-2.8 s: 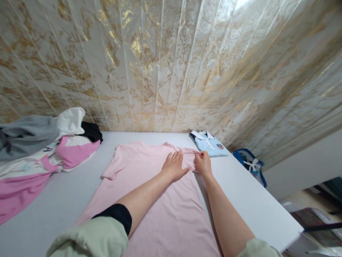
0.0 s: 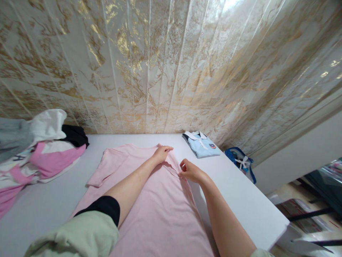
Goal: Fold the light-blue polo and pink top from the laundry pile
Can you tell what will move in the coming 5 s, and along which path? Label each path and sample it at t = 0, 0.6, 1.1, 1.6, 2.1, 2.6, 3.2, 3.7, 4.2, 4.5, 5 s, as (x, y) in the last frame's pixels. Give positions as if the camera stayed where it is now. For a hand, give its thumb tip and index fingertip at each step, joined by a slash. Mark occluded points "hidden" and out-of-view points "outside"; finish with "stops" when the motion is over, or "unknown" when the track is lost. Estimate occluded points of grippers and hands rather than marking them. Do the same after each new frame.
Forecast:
pink short-sleeved top with bunny print: (147, 196) (148, 197) (148, 197) (149, 196) (146, 195) (146, 196) (142, 194) stops
left hand: (168, 151)/(173, 149) (160, 161)/(166, 160) (156, 160)/(161, 159) (161, 163)/(166, 163) (160, 169)/(164, 168) (158, 174)/(165, 166) (159, 174)/(164, 166) (159, 174)/(163, 166) (159, 173)/(163, 164) (159, 173)/(161, 162) (157, 172)/(160, 163)
right hand: (181, 176)/(180, 168) (183, 173)/(182, 171) (183, 173)/(182, 171) (183, 167)/(181, 164) (167, 167)/(168, 157) (166, 157)/(167, 150) (163, 146)/(164, 145) (160, 145)/(161, 145) (165, 143)/(162, 142) (160, 150)/(159, 145) (165, 156)/(167, 149)

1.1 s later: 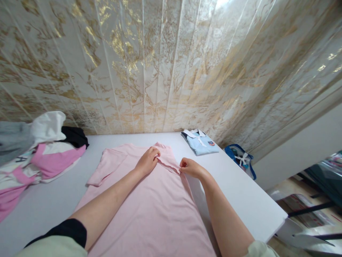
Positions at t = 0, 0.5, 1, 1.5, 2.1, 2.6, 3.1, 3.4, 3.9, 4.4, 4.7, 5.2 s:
pink short-sleeved top with bunny print: (148, 194) (149, 193) (146, 193) (145, 194) (142, 192) (142, 190) (141, 190) (141, 190) (143, 191) (142, 192) (144, 193) (147, 193)
left hand: (155, 159)/(160, 158) (160, 161)/(164, 161) (159, 167)/(163, 166) (157, 172)/(164, 164) (158, 173)/(163, 164) (158, 172)/(162, 164) (158, 171)/(162, 163) (158, 171)/(160, 160) (156, 170)/(159, 162) (155, 170)/(159, 162) (155, 169)/(159, 162) (171, 158)/(173, 154)
right hand: (182, 170)/(181, 169) (182, 164)/(180, 162) (166, 165)/(167, 156) (165, 156)/(166, 149) (162, 144)/(163, 144) (159, 144)/(160, 144) (163, 142)/(161, 141) (159, 149)/(158, 144) (164, 155)/(165, 147) (179, 182)/(177, 170) (183, 176)/(180, 168) (174, 182)/(172, 171)

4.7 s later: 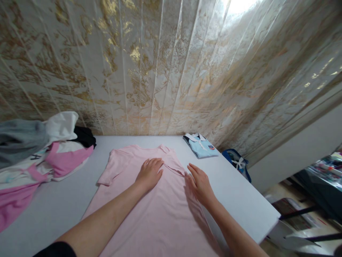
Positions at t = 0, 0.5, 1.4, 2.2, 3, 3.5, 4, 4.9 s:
left hand: (161, 170)/(164, 163) (176, 160)/(177, 156) (165, 168)/(170, 168) (163, 167)/(163, 158) (163, 168)/(161, 158) (163, 168)/(161, 158) (165, 170)/(167, 160) (135, 164)/(131, 154)
right hand: (188, 177)/(185, 170) (180, 183)/(178, 172) (182, 182)/(177, 176) (167, 160)/(170, 153) (175, 150)/(172, 150) (176, 148)/(174, 148) (168, 158)/(169, 151) (178, 154)/(176, 149)

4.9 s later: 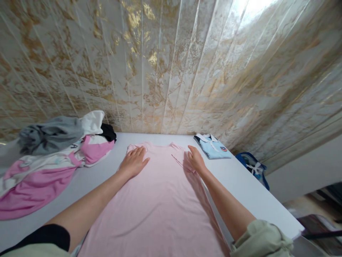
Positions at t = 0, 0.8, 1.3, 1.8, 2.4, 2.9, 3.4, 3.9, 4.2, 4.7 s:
pink short-sleeved top with bunny print: (159, 191) (157, 191) (157, 191) (157, 191) (155, 196) (155, 196) (170, 192) (171, 191) stops
right hand: (189, 153)/(187, 147) (177, 161)/(179, 153) (178, 161)/(179, 153) (170, 155)/(167, 150) (125, 157)/(121, 156) (127, 154)/(125, 155) (158, 150)/(155, 148) (163, 152)/(161, 150) (161, 153)/(159, 150) (154, 174)/(153, 162)

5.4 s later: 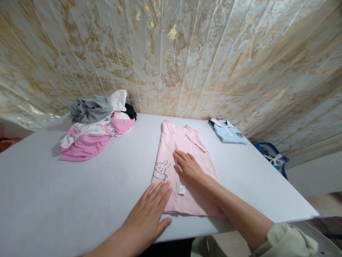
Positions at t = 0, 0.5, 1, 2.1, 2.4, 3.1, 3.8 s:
left hand: (167, 218)/(173, 191) (154, 172)/(155, 166) (155, 167)/(160, 162) (173, 163)/(172, 153) (175, 148)/(177, 148) (201, 137)/(203, 137) (193, 130)/(196, 131)
right hand: (177, 163)/(173, 153) (182, 193)/(174, 192) (184, 205)/(175, 200) (187, 221)/(178, 218) (187, 218)/(180, 216) (223, 191)/(225, 194) (216, 188)/(215, 187)

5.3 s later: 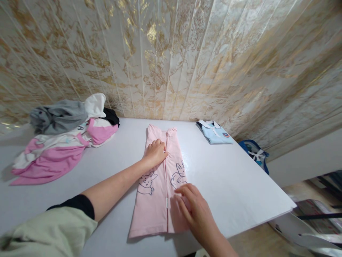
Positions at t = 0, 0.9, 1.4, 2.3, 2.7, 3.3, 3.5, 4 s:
left hand: (166, 152)/(165, 151) (169, 172)/(170, 162) stops
right hand: (178, 200)/(174, 196) (173, 144)/(172, 137) (175, 134)/(173, 131) (150, 127)/(150, 128) (151, 128)/(149, 128) (151, 127)/(150, 129) (151, 127)/(150, 128) (168, 124)/(166, 123)

